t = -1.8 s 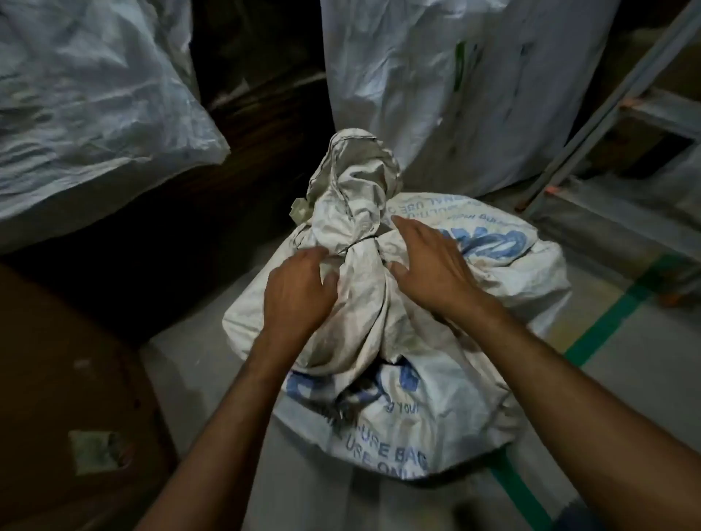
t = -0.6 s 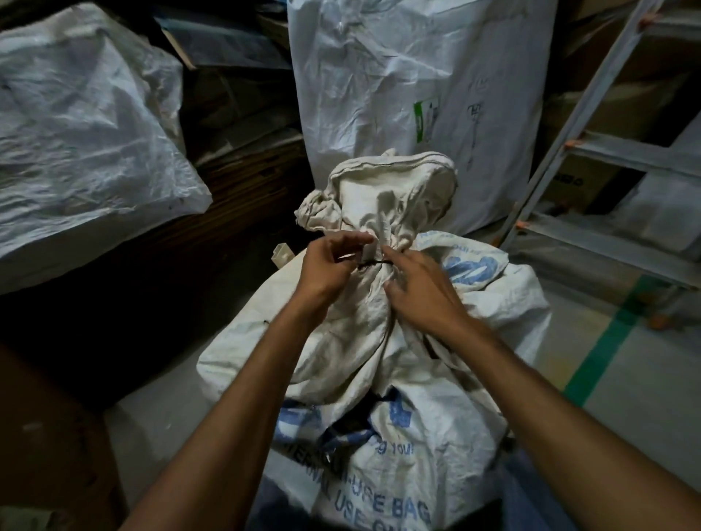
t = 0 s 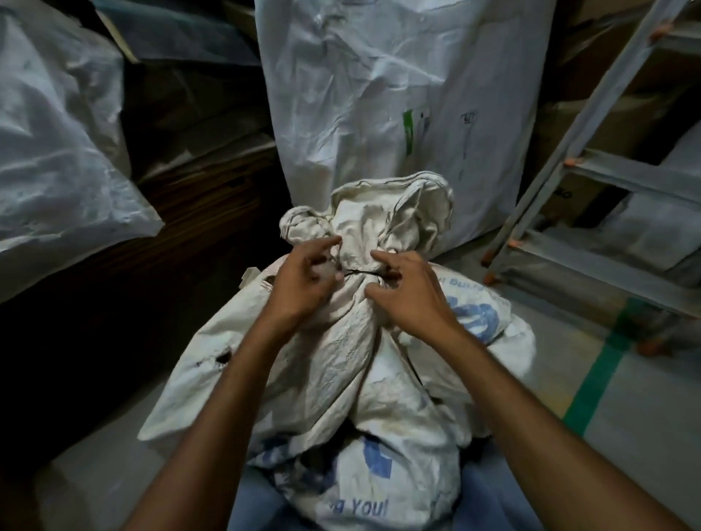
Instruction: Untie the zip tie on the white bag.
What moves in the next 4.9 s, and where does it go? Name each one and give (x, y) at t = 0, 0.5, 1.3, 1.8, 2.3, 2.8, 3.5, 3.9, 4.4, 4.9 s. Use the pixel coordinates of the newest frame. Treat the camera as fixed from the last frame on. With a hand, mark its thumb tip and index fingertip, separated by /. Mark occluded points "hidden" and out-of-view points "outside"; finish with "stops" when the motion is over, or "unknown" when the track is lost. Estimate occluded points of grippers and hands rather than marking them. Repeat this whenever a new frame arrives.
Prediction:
white woven bag with blue print: (356, 356) (356, 350) (355, 361) (357, 361) (356, 370) stops
black zip tie: (361, 273) (357, 283) (358, 284) (360, 279) (369, 273) (336, 275) (300, 250) (276, 257) (288, 326) (294, 297)
left hand: (337, 278)/(337, 245) (351, 285)/(352, 282) (356, 285)/(356, 276) (350, 282)/(348, 278) (346, 280)/(345, 277) (334, 270)/(336, 265) (304, 217)/(299, 208) (272, 212)/(266, 201) (313, 274)/(290, 242) (287, 231)/(275, 224)
right hand: (368, 284)/(373, 250) (369, 283)/(368, 275) (367, 283)/(368, 284) (372, 285)/(371, 285) (377, 281)/(375, 281) (379, 276)/(372, 273) (326, 288)/(331, 251) (298, 300)/(304, 272) (332, 344)/(343, 293) (341, 344)/(300, 311)

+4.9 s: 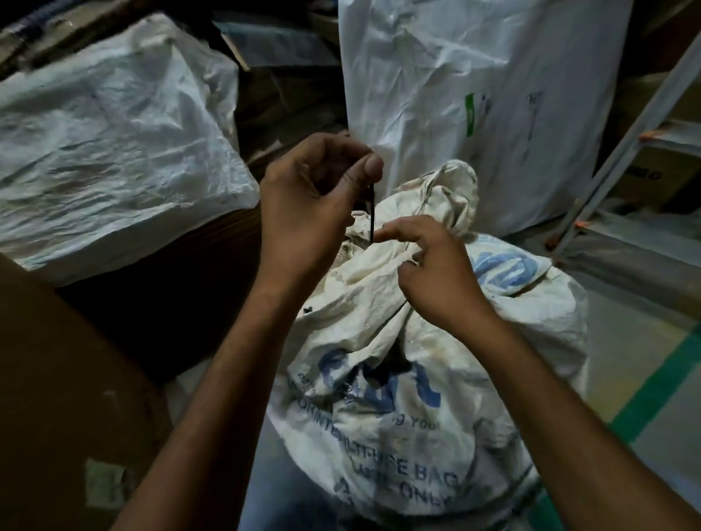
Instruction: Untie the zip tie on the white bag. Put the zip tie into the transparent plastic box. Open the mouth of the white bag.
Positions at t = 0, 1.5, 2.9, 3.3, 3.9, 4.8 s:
white woven bag with blue print: (411, 350) (411, 350) (411, 350) (411, 350) (411, 350) (406, 336)
black zip tie: (371, 214) hidden outside stops

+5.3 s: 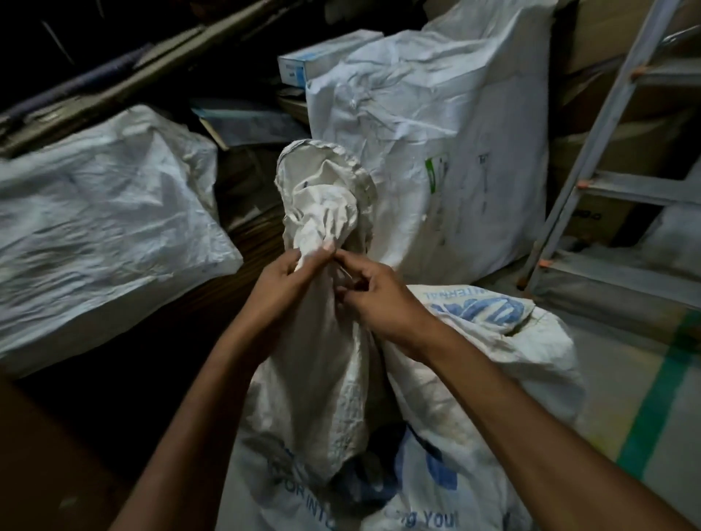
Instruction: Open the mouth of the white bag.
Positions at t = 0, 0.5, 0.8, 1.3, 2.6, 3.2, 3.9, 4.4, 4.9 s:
white woven bag with blue print: (372, 372) (339, 344) (321, 293) (336, 177) hidden hidden hidden hidden outside
left hand: (329, 245)/(334, 258) (245, 226)/(272, 185) (194, 187)/(225, 194) (217, 18)/(242, 83) unknown
right hand: (337, 290)/(323, 249) (326, 234)/(354, 122) (326, 160)/(315, 112) outside unknown

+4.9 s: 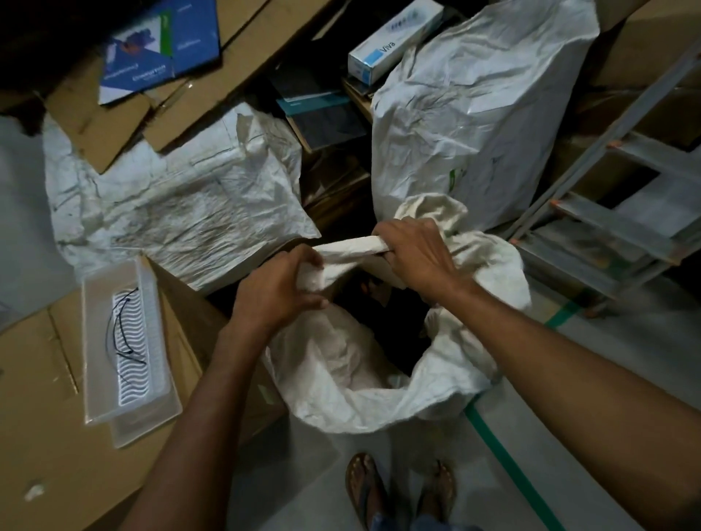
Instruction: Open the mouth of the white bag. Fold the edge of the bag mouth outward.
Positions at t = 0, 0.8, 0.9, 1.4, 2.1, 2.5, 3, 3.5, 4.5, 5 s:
white woven bag with blue print: (389, 323) (392, 293) (395, 283) (391, 274) (398, 267) (391, 274) (404, 265) (415, 269) (443, 264) (430, 275)
left hand: (331, 304)/(319, 262) (356, 217)/(350, 201) (374, 219)/(368, 190) (381, 197)/(378, 212) (399, 203)/(397, 209) (396, 208)/(403, 188) (444, 195)/(424, 203) (472, 209)/(457, 206) (446, 263)/(430, 249) (410, 267)/(420, 255)
right hand: (379, 248)/(382, 239) (412, 215)/(406, 220) (409, 207)/(410, 218) (403, 232)/(410, 217) (418, 223)/(440, 200) (456, 228)/(452, 231) (445, 243)/(468, 229) (483, 244)/(477, 244) (476, 219)/(468, 224) (472, 274)/(467, 263)

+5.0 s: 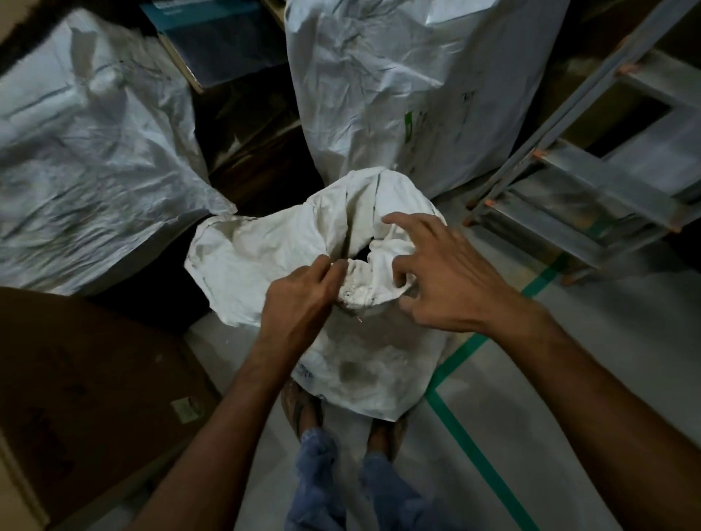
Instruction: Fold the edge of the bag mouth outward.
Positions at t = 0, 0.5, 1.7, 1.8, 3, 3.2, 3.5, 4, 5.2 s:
white woven bag with blue print: (345, 296) (373, 299) (362, 333) (362, 334) (360, 385) (360, 390) (361, 350) (368, 349) (365, 358)
left hand: (318, 281)/(335, 260) (356, 340)/(358, 295) (360, 348)/(370, 344) (363, 358)/(364, 344) (345, 339)/(353, 325) (353, 345)/(368, 339) (330, 327)/(372, 310) (346, 289)/(334, 290) (341, 366)/(351, 333)
right hand: (405, 293)/(398, 277) (462, 274)/(456, 266) (402, 382)/(397, 338) (404, 369)/(396, 345) (389, 373)/(398, 339) (369, 375)/(377, 344) (400, 350)/(390, 340) (380, 353)/(395, 325) (385, 351)/(379, 346)

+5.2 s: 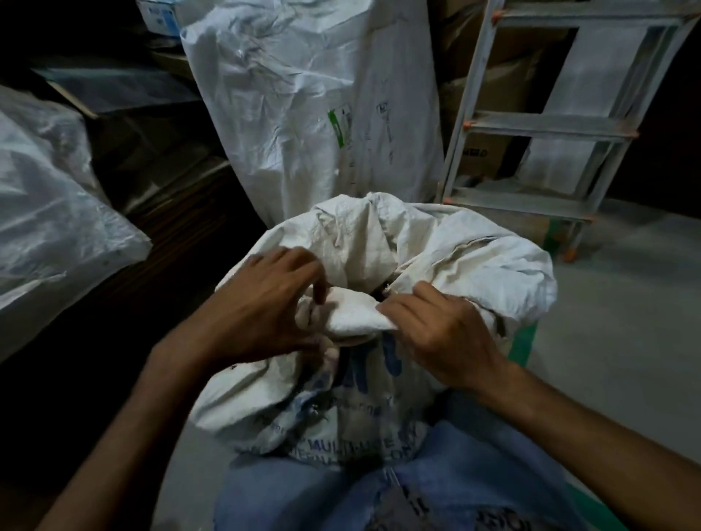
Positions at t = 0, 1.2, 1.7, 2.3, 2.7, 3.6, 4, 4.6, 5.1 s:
white woven bag with blue print: (372, 328) (393, 321) (376, 334) (365, 349) (351, 341) (352, 341) (353, 341) (359, 318) (364, 323)
left hand: (336, 351)/(335, 291) (311, 237)/(289, 247) (289, 208)/(302, 226) (268, 281)/(265, 282) (256, 262)/(257, 253) (268, 300)/(254, 264) (306, 289)/(289, 258) (314, 266)/(291, 192) (319, 205)/(310, 229)
right hand: (400, 307)/(389, 305) (376, 373)/(365, 354) (336, 271)/(300, 204) (327, 268)/(283, 224) (285, 253)/(289, 239) (324, 275)/(306, 251) (326, 274)/(319, 244) (338, 216)/(342, 213) (379, 257)/(385, 224)

